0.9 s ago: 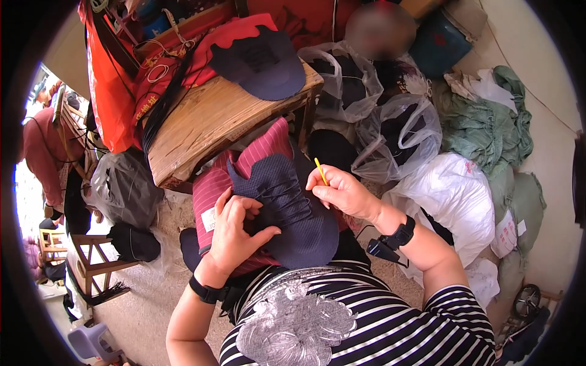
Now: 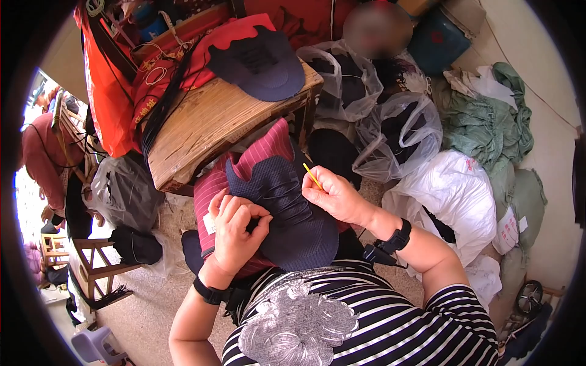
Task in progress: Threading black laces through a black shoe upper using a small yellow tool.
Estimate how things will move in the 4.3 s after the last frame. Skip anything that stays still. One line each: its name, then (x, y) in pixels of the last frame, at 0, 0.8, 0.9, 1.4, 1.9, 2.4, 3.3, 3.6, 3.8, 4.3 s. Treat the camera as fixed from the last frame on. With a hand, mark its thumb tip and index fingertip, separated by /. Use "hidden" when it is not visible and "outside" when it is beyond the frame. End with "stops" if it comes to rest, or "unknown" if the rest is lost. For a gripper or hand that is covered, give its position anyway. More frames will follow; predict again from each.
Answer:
small yellow lacing tool: (312, 177) (308, 182) (312, 181) (303, 206) (323, 198) (317, 192) stops
left hand: (263, 218)/(261, 217) (262, 220)/(259, 208) (262, 221)/(258, 210) (280, 229)/(264, 207) (278, 230)/(266, 215) (279, 230)/(276, 221) (277, 244)/(276, 240) (277, 237)/(274, 233) (281, 234)/(277, 231) (259, 230)/(258, 226)
right hand: (302, 193)/(307, 191) (305, 201)/(301, 193) (307, 203)/(303, 194) (308, 214)/(306, 204) (315, 216)/(316, 207) (309, 212)/(312, 203) (314, 218)/(314, 205) (314, 216)/(313, 205) (313, 215)/(312, 205) (312, 211)/(311, 202)

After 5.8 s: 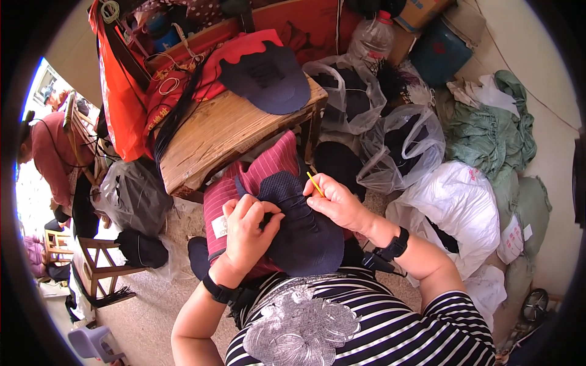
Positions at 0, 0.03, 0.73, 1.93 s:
dark knit shoe upper with black laces: (298, 221) (297, 220) (294, 218) (277, 80)
small yellow lacing tool: (316, 185) (316, 185) (323, 176) (306, 31)
left hand: (275, 216)/(274, 212) (274, 216)/(273, 212) (254, 212)/(243, 188) (196, 248)/(193, 245)
right hand: (307, 201)/(306, 195) (307, 201)/(307, 195) (316, 181)/(314, 188) (306, 34)/(310, 46)

